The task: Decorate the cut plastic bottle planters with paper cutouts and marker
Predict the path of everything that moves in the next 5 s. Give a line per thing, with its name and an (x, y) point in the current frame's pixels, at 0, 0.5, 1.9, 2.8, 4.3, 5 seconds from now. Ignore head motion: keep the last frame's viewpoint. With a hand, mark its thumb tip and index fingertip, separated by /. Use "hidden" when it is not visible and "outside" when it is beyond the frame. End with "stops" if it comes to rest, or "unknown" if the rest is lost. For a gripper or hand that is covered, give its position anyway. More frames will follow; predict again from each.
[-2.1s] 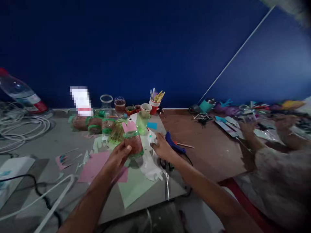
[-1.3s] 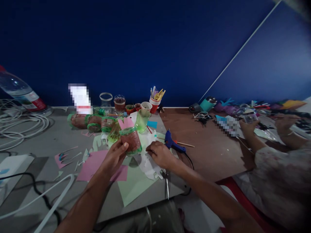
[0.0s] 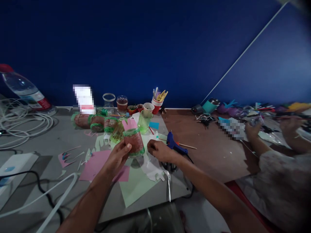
brown and green bottle planter with pink paper ears: (134, 142) (134, 142) (136, 144) (139, 149) (138, 146) (137, 144)
left hand: (132, 144)/(136, 140) (132, 144)/(136, 139) (135, 146)/(138, 145) (139, 148)/(143, 148) (139, 147)/(138, 145) (140, 149)/(139, 140)
right hand: (150, 149)/(148, 151) (146, 160)/(143, 159) (156, 136)/(155, 139) (142, 142)/(142, 143) (152, 160)/(148, 160) (156, 158)/(153, 160)

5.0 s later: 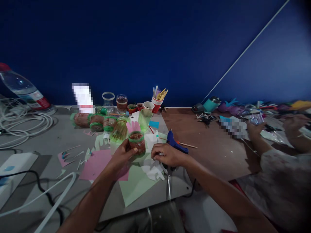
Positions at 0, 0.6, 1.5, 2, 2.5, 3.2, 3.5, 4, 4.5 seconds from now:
left hand: (139, 148)/(138, 140) (140, 149)/(138, 137) (133, 148)/(128, 133) (135, 156)/(139, 157) (148, 159)/(147, 156) (142, 160)/(144, 163) (144, 160)/(146, 164) (146, 159)/(147, 159) (147, 160)/(148, 160)
right hand: (156, 157)/(152, 160) (161, 164)/(152, 163) (158, 160)/(151, 159) (156, 158)/(150, 155) (152, 157)/(147, 148) (154, 159)/(154, 160) (148, 157)/(152, 161) (155, 152)/(153, 153) (170, 139)/(169, 138)

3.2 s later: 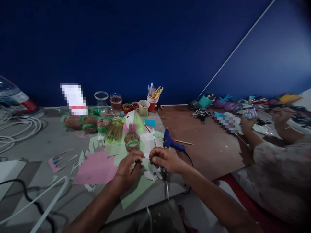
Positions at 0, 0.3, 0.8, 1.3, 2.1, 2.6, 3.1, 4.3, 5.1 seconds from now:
brown and green bottle planter with pink paper ears: (132, 142) (132, 142) (132, 142) (132, 142) (132, 142) (132, 142) (132, 142) (131, 135) (130, 137)
black-handled scissors: (166, 179) (166, 179) (166, 179) (166, 179) (163, 175) (163, 152) (154, 135) (127, 145) (125, 133)
small white paper strip: (146, 160) (144, 159) (146, 157) (146, 159) (146, 157) (146, 155) (150, 168) (151, 174) (146, 162)
left hand: (139, 161)/(141, 164) (140, 161)/(142, 165) (143, 159)/(144, 159) (144, 161)/(145, 161) (143, 160)/(144, 159) (144, 157)/(141, 157) (149, 168)/(150, 169) (148, 174)/(153, 177) (146, 163)/(144, 162)
right hand: (150, 160)/(151, 160) (145, 158)/(148, 161) (151, 152)/(150, 153) (167, 138)/(165, 137) (173, 166)/(168, 166) (170, 165)/(165, 159) (159, 150)/(157, 143) (142, 149)/(141, 144) (138, 139)/(138, 137)

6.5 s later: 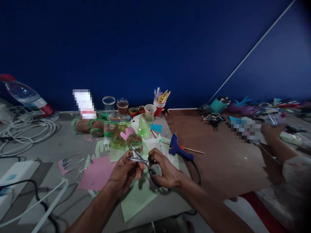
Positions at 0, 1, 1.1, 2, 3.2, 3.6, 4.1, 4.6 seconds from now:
black-handled scissors: (146, 162) (144, 163) (144, 163) (144, 164) (160, 155) (160, 143) (157, 146) (154, 146)
small white paper strip: (137, 157) (137, 159) (137, 158) (136, 158) (136, 158) (148, 165) (148, 163) (150, 164)
left hand: (138, 159)/(136, 161) (140, 160)/(137, 161) (141, 160)/(137, 161) (140, 160)/(137, 162) (142, 161)/(138, 162) (147, 164)/(148, 166) (139, 169)/(149, 166) (143, 170)/(152, 167)
right hand: (155, 177)/(153, 167) (151, 176)/(150, 166) (150, 176)/(149, 167) (149, 175)/(149, 171) (176, 166)/(167, 171) (165, 157)/(160, 158) (153, 163)/(153, 157) (152, 164)/(154, 160)

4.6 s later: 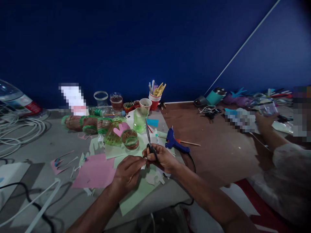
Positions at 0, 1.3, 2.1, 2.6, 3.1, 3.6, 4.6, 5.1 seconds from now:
black-handled scissors: (149, 141) (149, 142) (150, 143) (153, 148) (142, 157) (142, 156) (142, 157) (143, 159)
small white paper strip: (145, 159) (146, 156) (144, 158) (141, 155) (133, 153) (134, 153) (132, 152) (130, 152)
left hand: (139, 165)/(147, 163) (143, 158)/(141, 157) (144, 158)/(138, 160) (138, 157)/(135, 157) (131, 153)/(128, 155) stops
right hand: (147, 159)/(150, 155) (149, 155)/(154, 151) (148, 157)/(152, 152) (150, 168)/(153, 156) (151, 170)/(150, 159) (151, 168)/(150, 159) (151, 168)/(152, 163) (151, 167)/(153, 165)

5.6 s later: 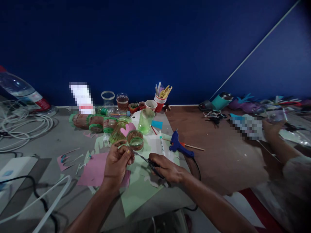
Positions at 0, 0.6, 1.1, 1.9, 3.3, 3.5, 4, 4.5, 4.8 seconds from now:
black-handled scissors: (148, 162) (147, 161) (146, 162) (148, 162) (153, 154) (157, 148) (147, 161) (145, 161) (144, 160)
small white paper strip: (124, 146) (135, 151) (136, 153) (135, 151) (136, 153) stops
left hand: (132, 149)/(125, 143) (137, 151)/(135, 155) (139, 154)/(134, 159) (136, 153)/(132, 157) (136, 151)/(133, 153) (138, 152)/(134, 152) (136, 153)/(128, 149) stops
right hand: (153, 169)/(156, 168) (148, 169)/(153, 169) (147, 171)/(151, 169) (151, 168)/(156, 168) (164, 163)/(158, 165) (172, 156)/(162, 163) (155, 175)/(158, 168) (152, 173)/(153, 167) (151, 172)/(153, 167)

